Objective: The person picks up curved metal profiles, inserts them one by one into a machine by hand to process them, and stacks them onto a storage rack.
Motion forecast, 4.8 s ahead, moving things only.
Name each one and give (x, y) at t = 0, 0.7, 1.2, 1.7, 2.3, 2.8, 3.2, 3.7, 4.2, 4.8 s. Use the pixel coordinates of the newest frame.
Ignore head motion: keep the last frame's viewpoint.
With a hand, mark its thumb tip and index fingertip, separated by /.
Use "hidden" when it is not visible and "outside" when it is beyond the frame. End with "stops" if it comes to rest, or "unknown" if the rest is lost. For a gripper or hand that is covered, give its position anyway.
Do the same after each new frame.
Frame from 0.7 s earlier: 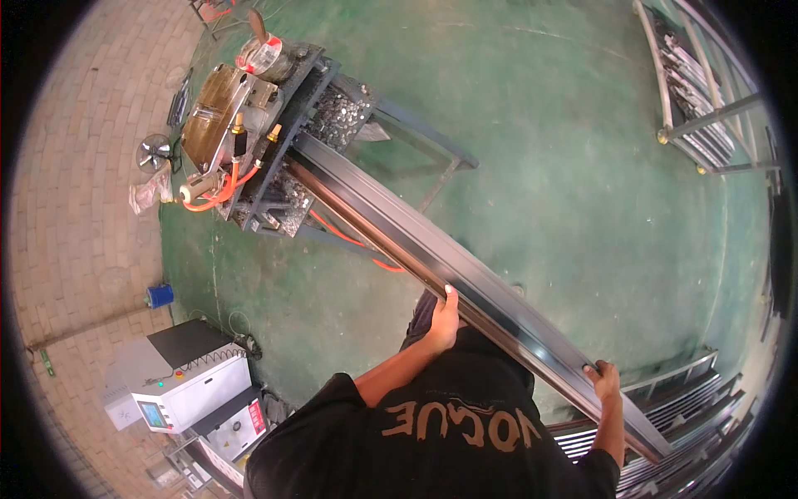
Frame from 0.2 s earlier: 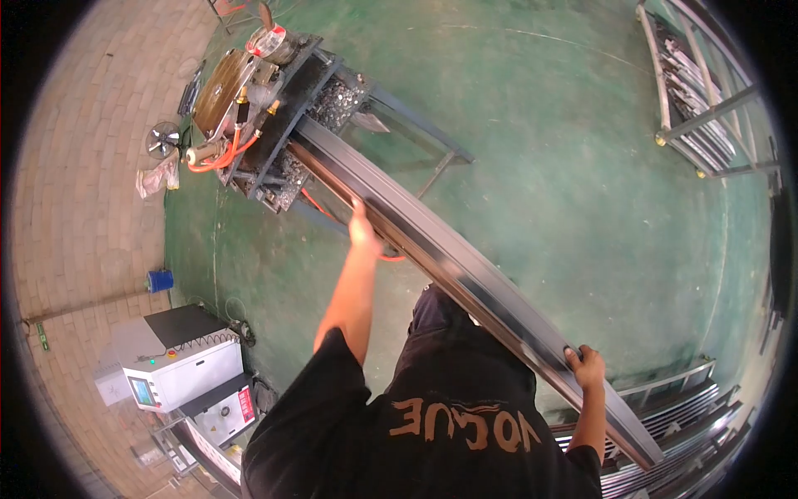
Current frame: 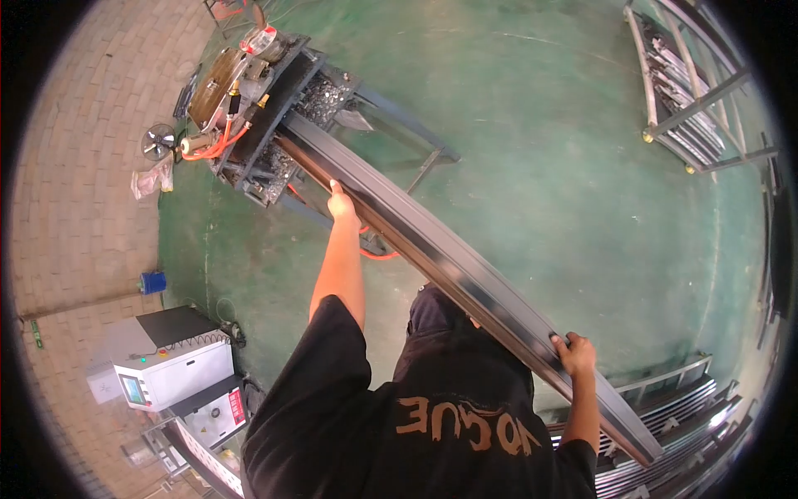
long dark metal profile: (459, 277) (467, 310) (454, 306) (439, 293) (429, 286) (429, 287) (413, 278) (409, 272) (458, 318) (595, 363)
left hand: (332, 180)/(346, 187) (335, 217)/(347, 220) (330, 215)/(341, 218) (329, 216)/(344, 216) (330, 217)/(343, 220) (323, 211)/(337, 212) (314, 205)/(329, 209) (315, 203)/(331, 207) (308, 211)/(313, 213) (440, 199)/(456, 190)
right hand: (554, 338)/(569, 345) (556, 366)/(570, 373) (552, 367)/(568, 374) (549, 367)/(565, 375) (546, 368)/(563, 377) (541, 366)/(559, 373) (526, 360)/(545, 368) (524, 359)/(545, 366) (528, 359)/(542, 371) (609, 374)/(622, 375)

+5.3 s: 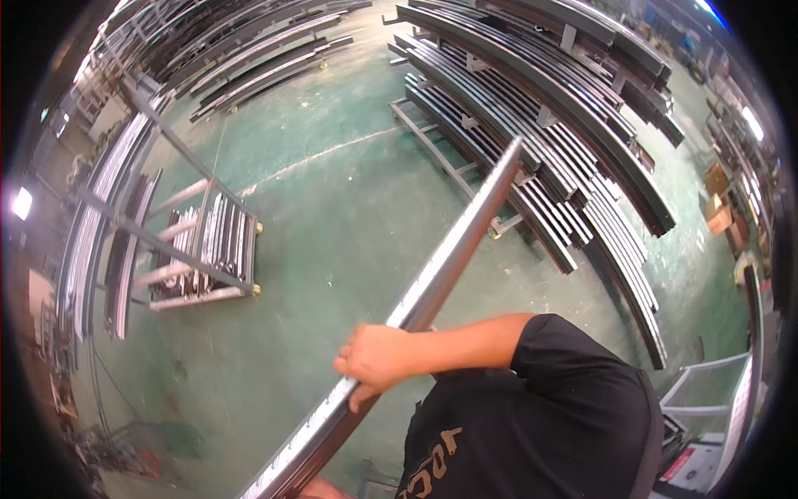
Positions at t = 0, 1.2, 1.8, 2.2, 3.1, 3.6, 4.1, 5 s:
long dark metal profile: (372, 359) (402, 130) (445, 146) (457, 140) hidden hidden hidden hidden
left hand: outside/(259, 480) (303, 233)/(303, 237) (354, 205)/(354, 210) (356, 200)/(357, 205) (340, 176)/(342, 174) (524, 314)/(529, 316) (650, 373)/(649, 368) (758, 291)/(763, 284)
right hand: (360, 404)/(361, 366) (409, 133)/(424, 134) (449, 151)/(457, 150) (458, 143)/(465, 143) (375, 360)/(372, 364) (493, 378)/(488, 382) (568, 440)/(564, 439) (710, 409)/(707, 411)

